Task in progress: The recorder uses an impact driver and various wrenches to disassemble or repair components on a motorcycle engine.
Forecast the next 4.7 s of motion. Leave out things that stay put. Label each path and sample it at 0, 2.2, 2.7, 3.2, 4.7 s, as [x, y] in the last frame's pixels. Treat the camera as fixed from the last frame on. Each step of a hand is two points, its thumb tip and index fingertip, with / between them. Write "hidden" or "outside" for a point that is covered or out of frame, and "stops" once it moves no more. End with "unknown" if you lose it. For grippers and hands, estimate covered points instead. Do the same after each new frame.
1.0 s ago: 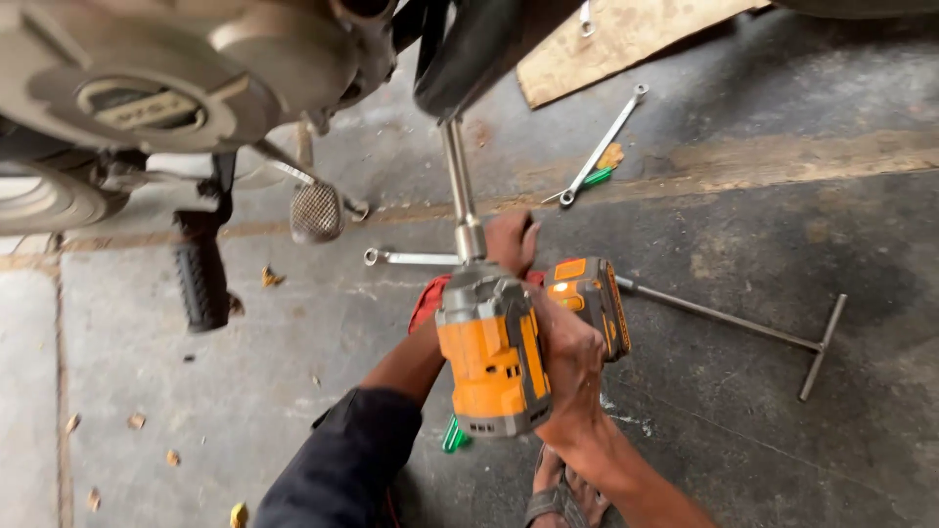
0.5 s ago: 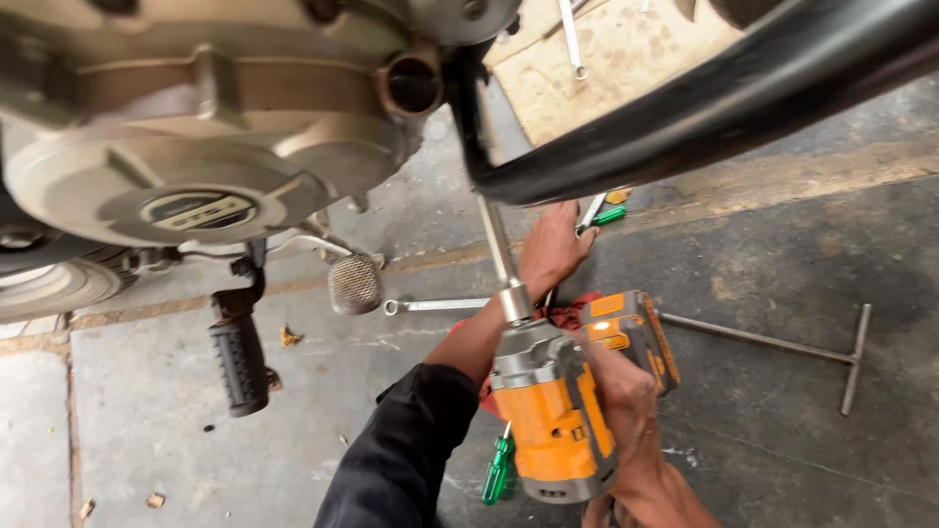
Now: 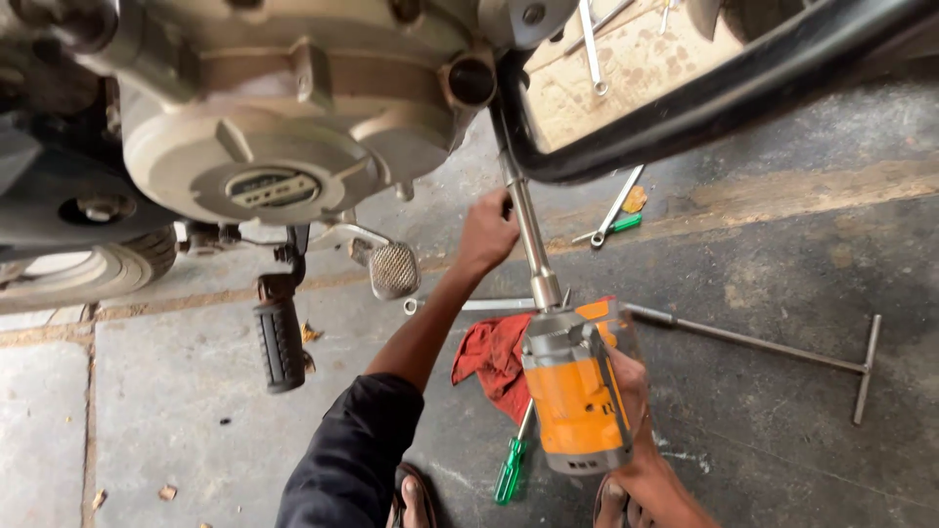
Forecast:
orange cordless impact driver: [578, 390] hidden hidden [575, 395] [499, 385]
steel extension bar with socket: [525, 227] hidden hidden [551, 229] [427, 313]
left hand: [519, 203]/[510, 205] [509, 149]/[501, 129] [532, 218]/[531, 201] [528, 328]/[528, 317] [527, 355]/[522, 346]

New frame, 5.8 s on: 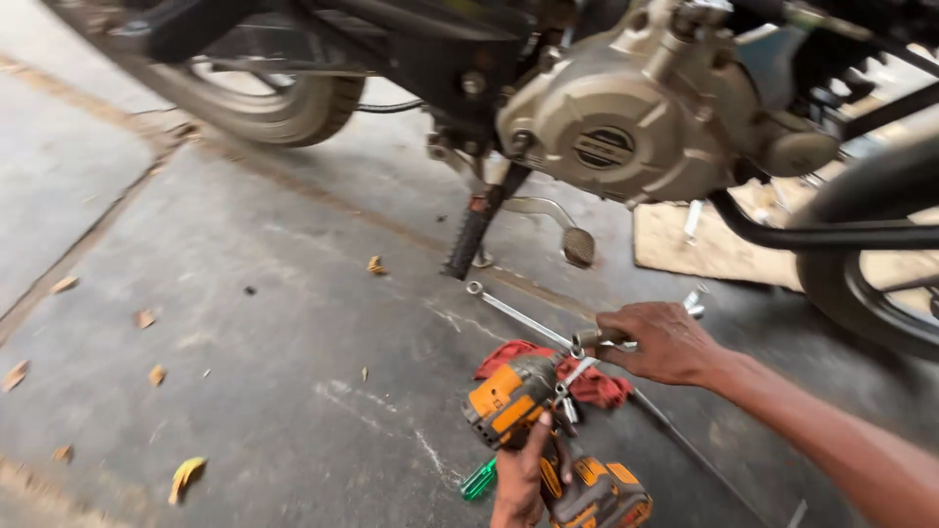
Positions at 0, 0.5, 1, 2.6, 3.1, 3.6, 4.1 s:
orange cordless impact driver: [528, 418] [532, 443] [436, 449] [568, 380] [559, 387] [554, 373] [565, 377]
steel extension bar with socket: [599, 339] [679, 374] [513, 363] [633, 276] [624, 275] [622, 261] [627, 260]
long steel ring wrench: [577, 374] [577, 374] [577, 374] hidden hidden hidden [719, 212]
left hand: [548, 417]/[558, 415] [562, 463]/[568, 476] [472, 469]/[473, 419] [589, 382]/[595, 373] [586, 388]/[590, 376] [580, 373]/[585, 362] [589, 373]/[595, 365]
right hand: [593, 354]/[596, 320] [641, 417]/[634, 390] [625, 307]/[605, 286] [730, 225]/[719, 225] unknown

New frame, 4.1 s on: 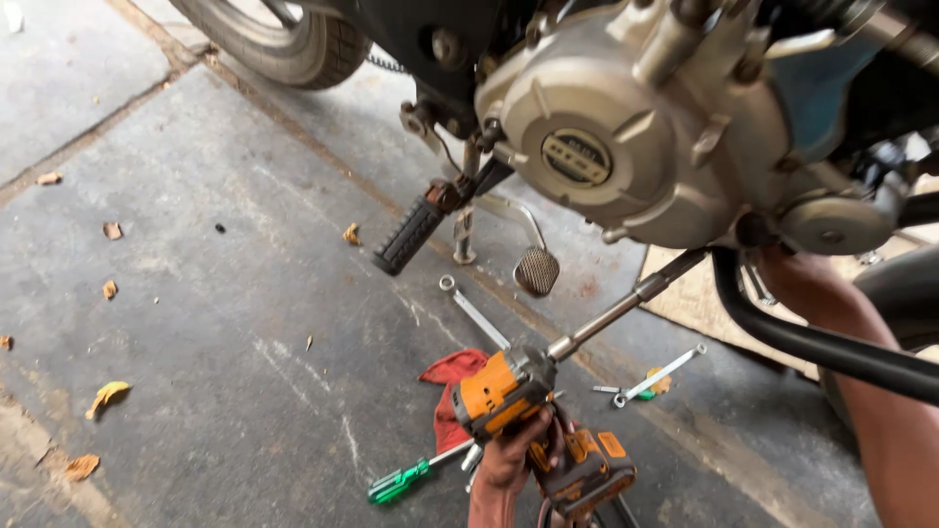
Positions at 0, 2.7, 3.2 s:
orange cordless impact driver: [521, 408] [567, 455] [579, 459]
left hand: [547, 413]/[557, 406] [610, 473]/[603, 456] [620, 441]/[624, 432]
right hand: [748, 228]/[744, 224] [722, 247]/[715, 248] [699, 238]/[688, 252]

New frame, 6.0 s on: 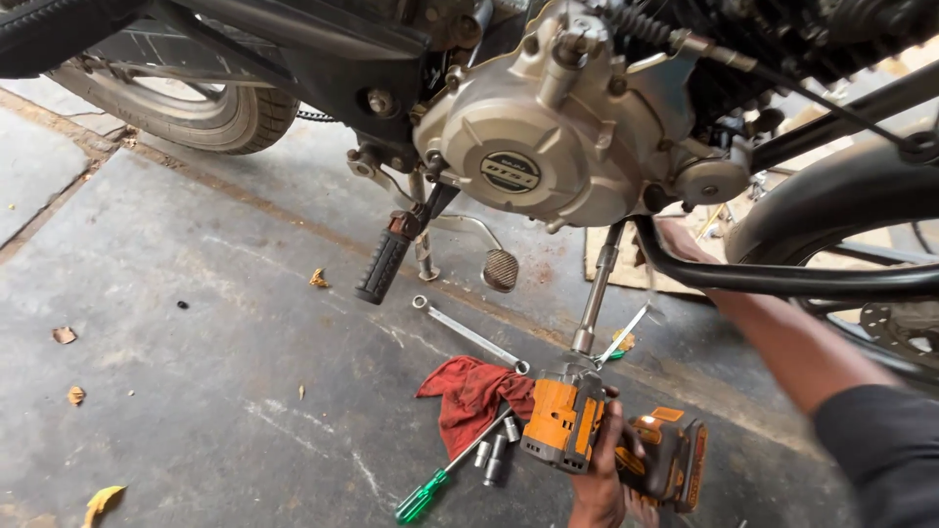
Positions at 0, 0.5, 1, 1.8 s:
orange cordless impact driver: [581, 428] [584, 415] [593, 440] [615, 443]
steel extension bar with socket: [599, 287] [611, 282] [600, 295] [629, 307]
long steel ring wrench: hidden [634, 262] [672, 258] [745, 252]
left hand: [615, 406]/[608, 390] [621, 411]/[620, 395] [638, 421]/[624, 397] [646, 431]/[604, 396]
right hand: [642, 225]/[641, 240] [634, 248]/[619, 245] [632, 251]/[611, 264] [743, 253]/[700, 254]

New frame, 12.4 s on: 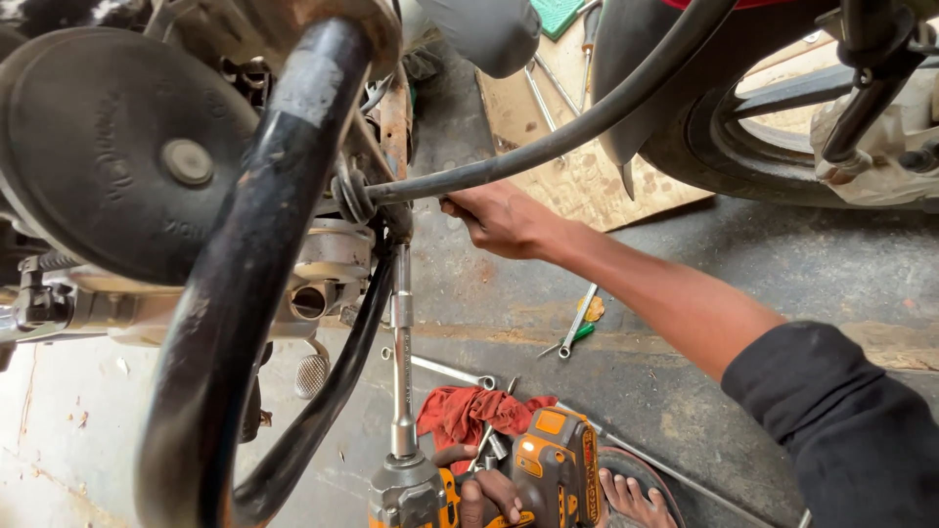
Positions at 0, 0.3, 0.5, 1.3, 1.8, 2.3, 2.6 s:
orange cordless impact driver: hidden hidden [457, 494] [460, 489] [436, 510] [425, 504] [417, 493]
steel extension bar with socket: hidden hidden [427, 337] [428, 334] [441, 347] [423, 347] [412, 364]
long steel ring wrench: hidden hidden [488, 279] [457, 295] [472, 318] [444, 348] [430, 364]
right hand: [461, 213]/[463, 218] [472, 204]/[460, 204] [464, 241]/[460, 262] [423, 292]/[413, 299] [444, 313]/[433, 330] [427, 322]/[407, 315] [409, 326]/[406, 336]

